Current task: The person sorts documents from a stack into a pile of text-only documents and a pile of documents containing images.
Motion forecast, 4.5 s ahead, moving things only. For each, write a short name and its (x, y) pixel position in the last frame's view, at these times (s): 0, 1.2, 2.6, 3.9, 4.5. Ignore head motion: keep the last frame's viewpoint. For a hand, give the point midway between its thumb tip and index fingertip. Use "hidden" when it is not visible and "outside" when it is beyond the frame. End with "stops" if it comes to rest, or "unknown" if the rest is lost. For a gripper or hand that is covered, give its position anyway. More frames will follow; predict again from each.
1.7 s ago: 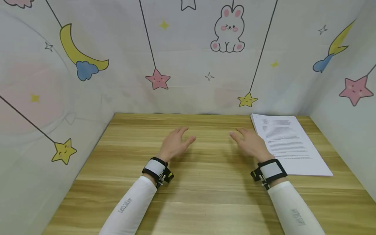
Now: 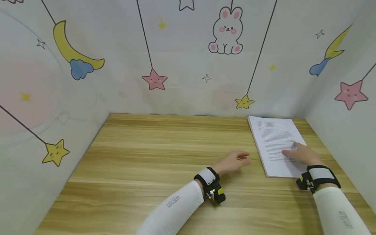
text-only paper sheet: (281, 145) (275, 145) (266, 140) (198, 126) (173, 129)
left hand: (245, 156) (250, 151) (240, 149) (174, 137) (149, 138)
right hand: (284, 148) (281, 149) (276, 141) (213, 136) (188, 140)

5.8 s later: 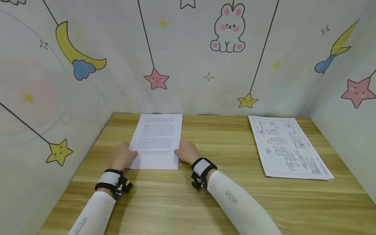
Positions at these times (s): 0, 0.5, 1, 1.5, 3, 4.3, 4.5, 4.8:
technical drawing sheet: (286, 146) (286, 146) (286, 146) (286, 146) (285, 145) (270, 132) (263, 128) (245, 123)
left hand: (130, 148) (144, 138) (173, 135) (204, 138) (251, 153) (244, 146) (236, 142) (218, 136)
right hand: (175, 150) (188, 142) (219, 131) (258, 134) (284, 149) (286, 139) (282, 136) (263, 130)

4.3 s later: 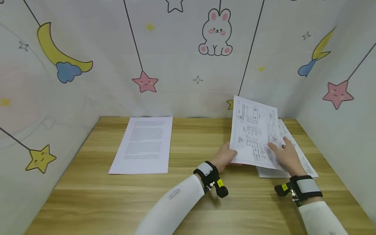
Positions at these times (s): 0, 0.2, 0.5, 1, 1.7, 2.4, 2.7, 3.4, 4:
technical drawing sheet: (257, 133) (249, 130) (233, 125) (212, 133) (208, 146) stops
left hand: (233, 148) (225, 143) (207, 138) (186, 143) (184, 155) (180, 151) (189, 146) (211, 142) (230, 150)
right hand: (273, 139) (269, 137) (251, 132) (228, 136) (222, 147) (223, 153) (230, 143) (263, 140) (275, 145)

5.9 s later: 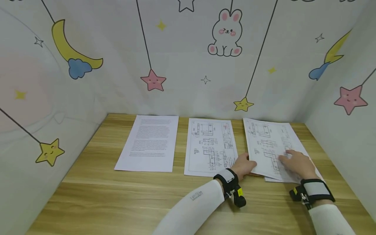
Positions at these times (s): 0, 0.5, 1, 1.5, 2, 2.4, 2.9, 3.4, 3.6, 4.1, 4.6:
technical drawing sheet: (273, 148) (269, 143) (253, 133) (231, 126) (216, 138) (212, 146) stops
left hand: (252, 159) (245, 156) (224, 146) (203, 137) (190, 147) (190, 153) (189, 153) (186, 154) (185, 154) (188, 143) (209, 138)
right hand: (279, 155) (283, 146) (272, 138) (248, 131) (232, 142) (227, 146) (228, 152) (230, 150) (230, 150) (234, 145) (252, 141)

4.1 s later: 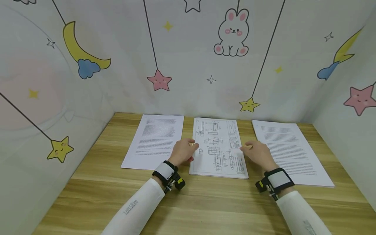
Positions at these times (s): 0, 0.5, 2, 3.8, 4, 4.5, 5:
text-only paper sheet: (288, 151) (288, 151) (287, 150) (282, 149) (281, 148) (280, 146) (272, 136)
left hand: (194, 143) (215, 137) (260, 158) (260, 158) (256, 157) (254, 155) (240, 146)
right hand: (239, 145) (258, 142) (295, 154) (293, 154) (291, 154) (291, 153) (289, 144)

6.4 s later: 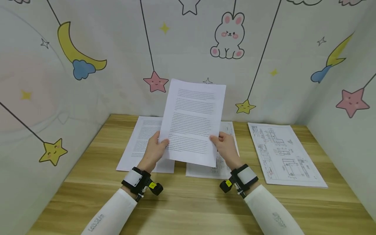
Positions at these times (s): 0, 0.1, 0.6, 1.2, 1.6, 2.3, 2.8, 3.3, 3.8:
text-only paper sheet: (192, 123) (187, 122) (164, 132) (155, 141) stops
left hand: (165, 135) (160, 135) (135, 142) (126, 147) (126, 150) (136, 140) (167, 132) (190, 130) (214, 138)
right hand: (208, 136) (202, 136) (180, 141) (171, 149) (171, 152) (174, 149) (192, 136) (234, 129) (260, 135)

